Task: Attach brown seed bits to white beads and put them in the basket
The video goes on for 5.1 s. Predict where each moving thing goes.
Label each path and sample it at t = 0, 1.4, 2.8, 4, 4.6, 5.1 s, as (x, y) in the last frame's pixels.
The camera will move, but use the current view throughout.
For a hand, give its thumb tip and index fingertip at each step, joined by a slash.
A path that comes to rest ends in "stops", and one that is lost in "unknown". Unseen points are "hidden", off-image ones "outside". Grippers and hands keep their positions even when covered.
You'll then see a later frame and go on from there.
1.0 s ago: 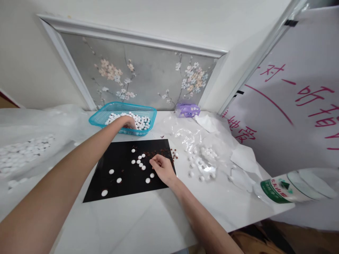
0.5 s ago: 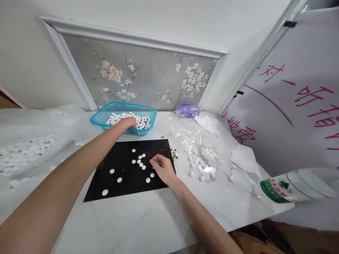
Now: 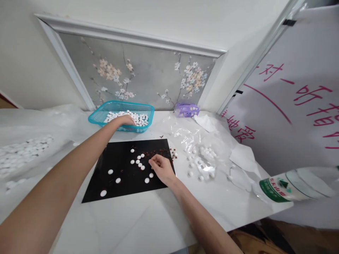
white bead: (103, 193) (103, 193) hidden (102, 180) hidden hidden
left hand: (137, 128)/(134, 128) (134, 125)/(134, 121) (116, 181)/(112, 174) (101, 175)/(109, 166) (126, 178)/(121, 180) (83, 184)/(82, 185)

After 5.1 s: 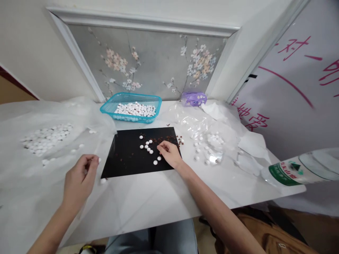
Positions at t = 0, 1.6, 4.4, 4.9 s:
handful of white beads: (148, 147) (130, 173) (124, 174) (122, 171)
left hand: (99, 161)/(98, 162) (134, 166)/(130, 168) (125, 168)/(121, 167) (123, 165)/(120, 164)
right hand: (158, 147)/(160, 150) (138, 160)/(140, 154) (134, 149)/(136, 148) (148, 142)/(150, 140)

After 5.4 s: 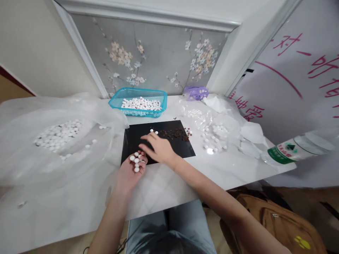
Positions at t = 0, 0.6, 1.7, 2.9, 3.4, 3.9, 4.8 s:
right hand: (142, 146)/(142, 140) (151, 130)/(150, 128) (143, 146)/(141, 148) (150, 145)/(152, 151) stops

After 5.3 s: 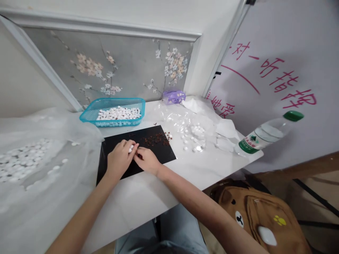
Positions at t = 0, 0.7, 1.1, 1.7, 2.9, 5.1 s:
left hand: (135, 145)/(133, 146) (133, 150)/(135, 147) (134, 149)/(133, 139) (129, 150)/(129, 160) (137, 150)/(133, 148) (168, 140)/(170, 136)
right hand: (133, 156)/(136, 160) (155, 137)/(154, 140) (150, 146)/(148, 147) (148, 140)/(146, 142) (140, 143)/(141, 146) (143, 139)/(144, 143)

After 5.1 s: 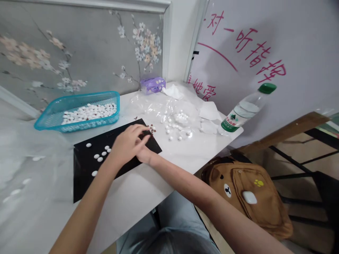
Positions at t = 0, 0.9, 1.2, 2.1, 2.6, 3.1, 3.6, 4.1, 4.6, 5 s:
left hand: (148, 137)/(150, 131) (118, 167)/(120, 160) (118, 167)/(118, 155) (119, 166)/(116, 153) (120, 166)/(117, 157) (119, 166)/(116, 156) (115, 164)/(116, 163) (112, 159)/(113, 155) (122, 154)/(122, 153) (123, 155)/(123, 153)
right hand: (121, 140)/(123, 144) (114, 149)/(117, 152) (117, 158)/(119, 160) (117, 164)/(119, 165) (117, 164)/(125, 160) (119, 153)/(128, 151) (136, 143)/(134, 141) (132, 140)/(131, 142) (128, 147)/(125, 149) (128, 146)/(125, 143)

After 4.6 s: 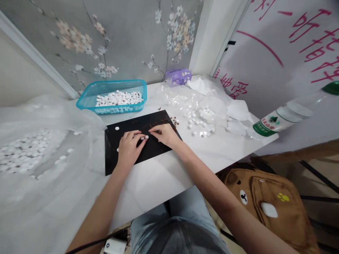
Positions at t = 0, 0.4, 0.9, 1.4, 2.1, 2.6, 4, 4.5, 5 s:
right hand: (151, 133)/(148, 134) (151, 132)/(148, 129) (150, 136)/(147, 133) (151, 139)/(146, 135) (152, 141)/(144, 137) (152, 142)/(143, 138) (160, 126)/(156, 125) (153, 128)/(154, 126) (150, 129)/(151, 130)

